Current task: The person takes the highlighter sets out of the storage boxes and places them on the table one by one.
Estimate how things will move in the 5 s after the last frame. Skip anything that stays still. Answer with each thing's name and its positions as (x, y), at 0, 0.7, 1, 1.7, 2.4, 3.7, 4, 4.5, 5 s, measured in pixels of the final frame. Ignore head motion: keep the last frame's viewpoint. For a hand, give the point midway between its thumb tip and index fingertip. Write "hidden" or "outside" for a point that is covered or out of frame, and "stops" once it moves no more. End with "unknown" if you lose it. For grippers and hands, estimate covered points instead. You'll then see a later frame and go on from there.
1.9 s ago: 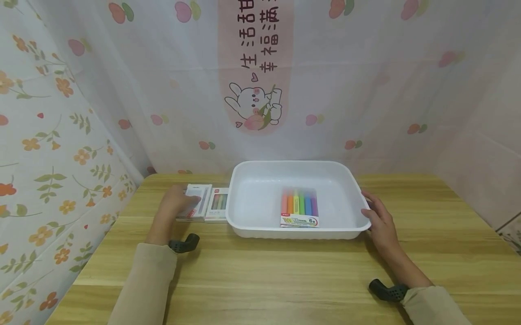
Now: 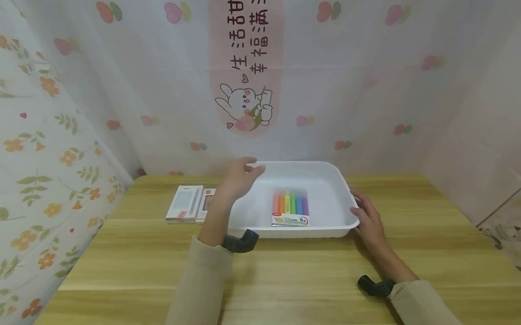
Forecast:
rainbow highlighter set in clear case: (290, 206) (290, 206) (290, 206) (290, 207) (290, 207) (272, 197) (271, 193) (267, 185) (240, 192)
left hand: (262, 163) (275, 185) (278, 190) (283, 200) (281, 198) (266, 181) (263, 175) (256, 169) (231, 176)

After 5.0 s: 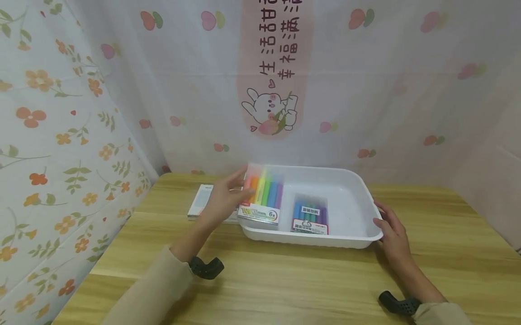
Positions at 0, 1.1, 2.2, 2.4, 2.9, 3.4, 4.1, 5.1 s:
rainbow highlighter set in clear case: (262, 194) (220, 191) (185, 185) (181, 185) (171, 189) (175, 194) (181, 196) (183, 197)
left hand: (253, 178) (208, 180) (174, 174) (169, 175) (159, 178) (164, 183) (170, 186) (179, 192)

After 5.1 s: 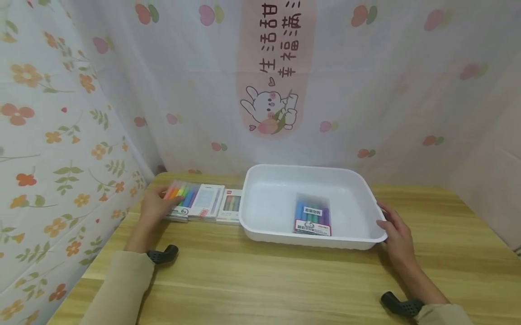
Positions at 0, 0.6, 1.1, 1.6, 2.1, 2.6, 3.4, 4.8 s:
blue, green and purple highlighter set in clear case: (313, 216) (313, 216) (313, 216) (313, 216) (313, 216) (313, 216) (313, 216) (332, 220)
left hand: (176, 192) (184, 193) (185, 195) (181, 186) (233, 167) (282, 171) (315, 178) (320, 213)

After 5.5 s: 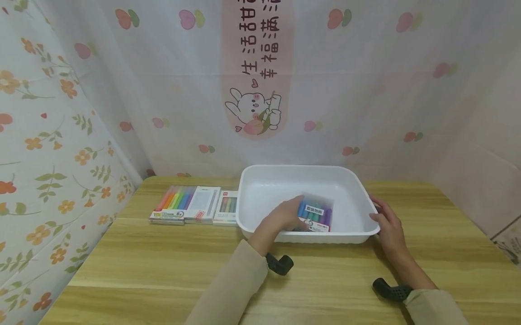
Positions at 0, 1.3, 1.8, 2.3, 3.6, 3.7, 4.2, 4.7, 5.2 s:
blue, green and purple highlighter set in clear case: (313, 214) (327, 214) (327, 215) (329, 214) (328, 206) (324, 204) (304, 194) (283, 189) (245, 182)
left hand: (309, 212) (318, 203) (321, 208) (323, 204) (317, 194) (313, 191) (290, 181) (267, 176) (228, 172)

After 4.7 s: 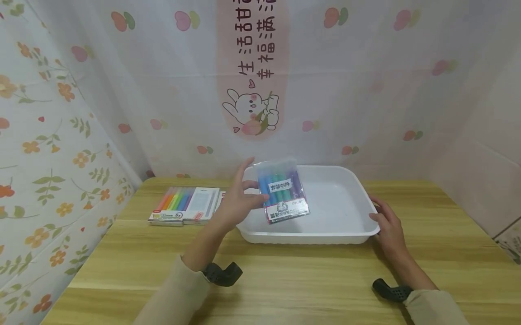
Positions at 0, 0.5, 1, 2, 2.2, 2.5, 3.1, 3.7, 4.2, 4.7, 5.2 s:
blue, green and purple highlighter set in clear case: (281, 190) (242, 183) (198, 170) (151, 172) (146, 177) (148, 182) (149, 187) (139, 189) (141, 194) stops
left hand: (265, 176) (226, 173) (175, 159) (133, 166) (128, 170) (132, 178) (141, 184) (123, 182) (124, 189) (129, 194) (135, 198)

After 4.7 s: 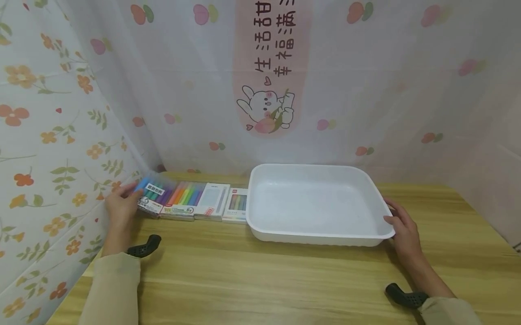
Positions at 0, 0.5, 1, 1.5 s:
left hand: (141, 188) (147, 191) (149, 196) (151, 198)

